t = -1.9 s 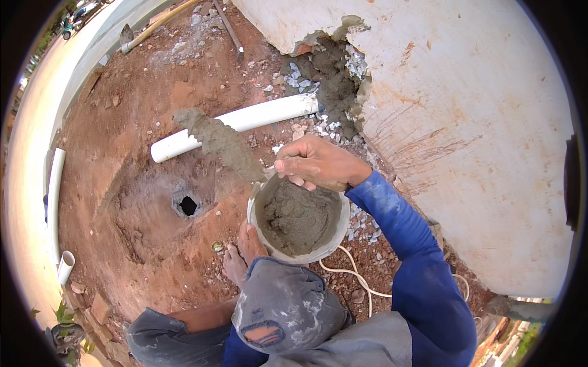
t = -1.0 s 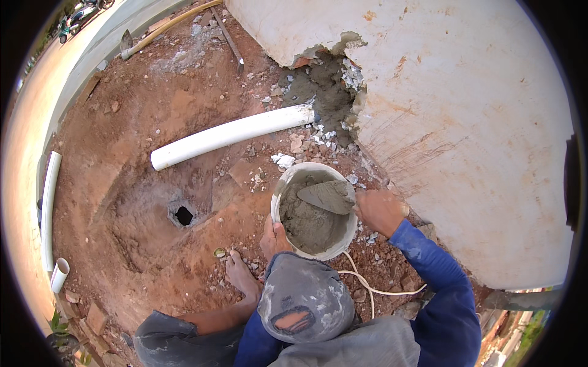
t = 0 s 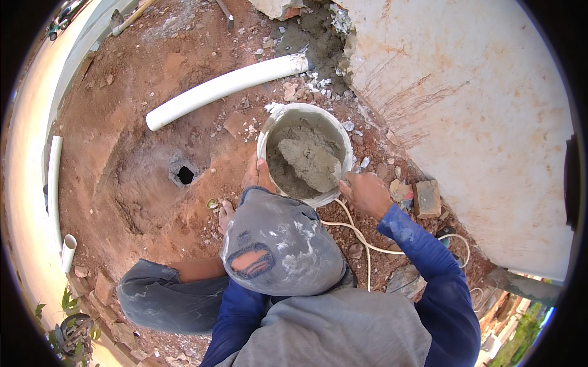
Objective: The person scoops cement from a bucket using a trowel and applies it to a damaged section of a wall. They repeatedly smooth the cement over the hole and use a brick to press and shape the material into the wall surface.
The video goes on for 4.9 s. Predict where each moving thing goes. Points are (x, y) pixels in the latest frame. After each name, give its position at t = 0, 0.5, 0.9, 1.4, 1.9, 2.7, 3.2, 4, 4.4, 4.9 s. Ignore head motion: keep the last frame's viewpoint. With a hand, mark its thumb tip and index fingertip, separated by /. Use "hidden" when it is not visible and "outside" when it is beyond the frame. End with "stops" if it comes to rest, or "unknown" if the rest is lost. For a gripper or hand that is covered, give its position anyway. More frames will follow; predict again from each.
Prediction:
pointed steel trowel with wooden handle: (320, 171) (304, 152) (228, 111) (303, 57) (268, 70) (310, 37) (319, 149) (320, 170) (253, 150) (311, 18)
white plastic cement bucket: (304, 155) (293, 154) (294, 161) (291, 155) (292, 155) (290, 154) (312, 152) (304, 154) (293, 157) (291, 159)
left hand: (259, 157)/(260, 148) (242, 164)/(245, 156) (247, 172)/(251, 166) (253, 170)/(257, 164) (251, 170)/(255, 164) (246, 166)/(248, 165) (279, 158)/(274, 150) (260, 157)/(263, 150) (247, 170)/(248, 166) (250, 171)/(254, 166)
right hand: (341, 187)/(351, 187) (329, 170)/(336, 162) (261, 103)/(277, 111) (319, 63)/(337, 71) (282, 81)/(295, 87) (325, 48)/(334, 60) (330, 176)/(331, 169) (339, 189)/(350, 186) (292, 157)/(307, 155) (326, 23)/(341, 32)

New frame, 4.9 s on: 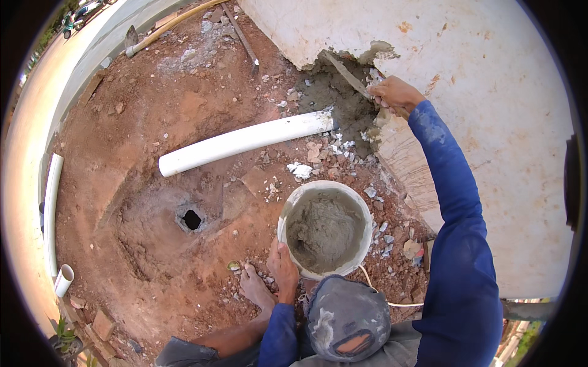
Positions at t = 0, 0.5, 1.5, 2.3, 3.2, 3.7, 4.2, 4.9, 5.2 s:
pointed steel trowel with wooden handle: (356, 83) (350, 218) (346, 61) (380, 84) (353, 253) (349, 246) (344, 225) (409, 91) (372, 158)
white plastic cement bucket: (325, 230) (330, 226) (327, 228) (326, 228) (346, 230) (332, 226) (330, 224) (325, 226) (328, 220)
left hand: (284, 241)/(286, 233) (287, 235)/(290, 228) (280, 239)/(285, 232) (280, 239)/(283, 231) (313, 231)/(307, 220) (286, 231)/(288, 222) (284, 231)/(287, 221) (283, 236)/(283, 229) (284, 233)/(285, 225)
right hand: (371, 90)/(385, 103) (377, 230)/(377, 219) (353, 78)/(358, 84) (397, 95)/(396, 108) (367, 265)/(373, 262) (369, 264)/(378, 261) (365, 245)/(372, 239) (426, 101)/(435, 121) (398, 178)/(404, 182)

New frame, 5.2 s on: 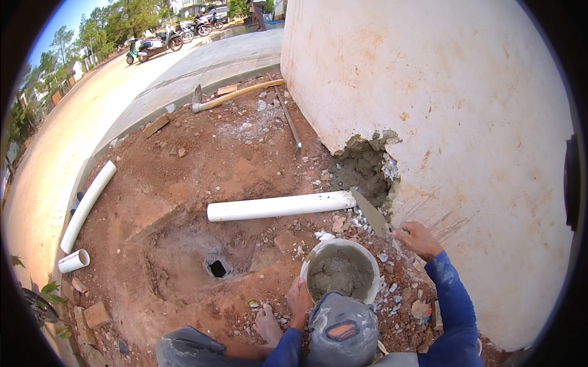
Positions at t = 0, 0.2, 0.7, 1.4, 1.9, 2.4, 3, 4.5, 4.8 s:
pointed steel trowel with wooden handle: (376, 220) (365, 246) (364, 274) (368, 293) (406, 291) (393, 271) (351, 300) (418, 159) (386, 182)
white plastic cement bucket: (340, 273) (338, 277) (337, 278) (331, 281) (329, 277) (346, 279) (354, 280) (339, 280) (339, 277)
left hand: (302, 279)/(304, 275) (298, 279)/(300, 276) (294, 278)/(300, 279) (291, 280)/(293, 276) (290, 277)/(292, 272) (315, 277)/(315, 270) (323, 278)/(323, 270) (298, 281)/(300, 279) (299, 280)/(302, 278)
right hand: (395, 234)/(403, 239) (381, 272)/(387, 271) (379, 294)/(381, 293) (382, 309)/(384, 301) (399, 318)/(404, 315) (408, 290)/(415, 284) (358, 318)/(363, 314) (425, 173)/(429, 186) (399, 193)/(405, 202)

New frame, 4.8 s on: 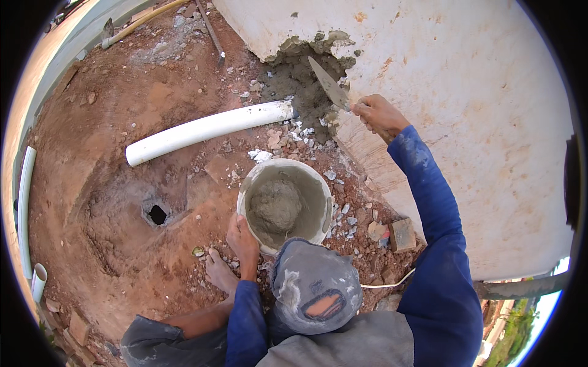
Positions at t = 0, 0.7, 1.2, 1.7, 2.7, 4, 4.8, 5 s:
pointed steel trowel with wooden handle: (335, 92) (332, 67) (381, 57) (304, 105) (343, 78) (325, 195) (311, 227) (313, 225)
white plastic cement bucket: (285, 206) (284, 208) (286, 206) (284, 206) (285, 206) (300, 209) stops
left hand: (240, 216)/(242, 212) (239, 217)/(242, 212) (239, 215)/(245, 214) (240, 215)/(243, 212) (237, 217)/(240, 214) (262, 216)/(257, 204) (262, 210)/(260, 199) (255, 209)/(254, 200)
right hand: (351, 105)/(359, 116) (340, 80)/(344, 92) (393, 79)/(403, 81) (331, 102)/(338, 116) (352, 91)/(356, 103) (342, 204)/(344, 204) (329, 242)/(338, 238) (331, 241)/(340, 237)

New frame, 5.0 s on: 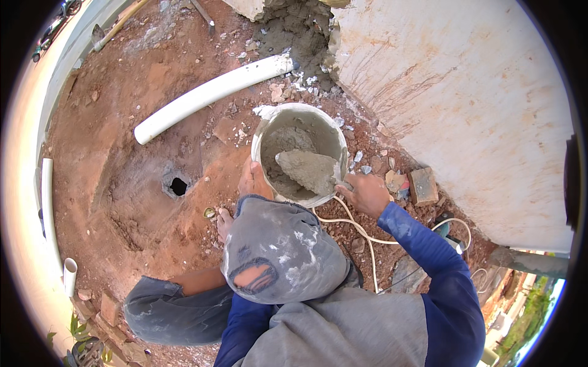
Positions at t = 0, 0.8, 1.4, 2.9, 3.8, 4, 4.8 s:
pointed steel trowel with wooden handle: (319, 173) (334, 36) (324, 141) (325, 57) (325, 181) (317, 190) (309, 164)
white plastic cement bucket: (300, 155) (293, 156) (295, 154) (291, 159) (311, 162) (311, 160) (288, 155)
left hand: (253, 161)/(254, 153) (241, 171)/(247, 165) (257, 164)/(258, 156) (244, 173)/(248, 168) (283, 165)/(275, 154) (275, 162)/(272, 153) (247, 162)/(246, 157)
right hand: (339, 189)/(350, 185) (335, 49)/(347, 63) (345, 155)/(349, 152) (337, 67)/(345, 82) (340, 195)/(345, 193) (332, 200)/(345, 196) (327, 182)/(341, 180)

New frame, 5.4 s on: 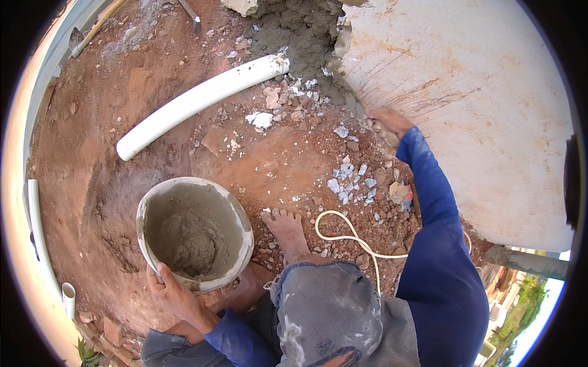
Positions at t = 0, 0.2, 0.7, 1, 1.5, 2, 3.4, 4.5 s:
pointed steel trowel with wooden handle: (356, 106) (385, 114) (277, 170) (274, 197) (278, 216) (255, 209) (281, 203) (234, 206)
white plastic cement bucket: (195, 235) (214, 220) (247, 213) (245, 212) (243, 217) (239, 213) (230, 209) (208, 197)
left hand: (158, 262)/(157, 253) (172, 247)/(168, 236) (208, 230)/(205, 222) (211, 227)/(208, 218) (207, 229)/(204, 219) (190, 233)/(194, 222) (186, 237)/(193, 235) (175, 253)/(172, 251)
right hand: (363, 115)/(366, 129) (404, 134)/(408, 153) (304, 184)/(304, 176) (291, 220)/(291, 217) (294, 235)/(303, 224) (284, 229)/(300, 221) (289, 185)/(298, 180) (358, 219)/(360, 219)

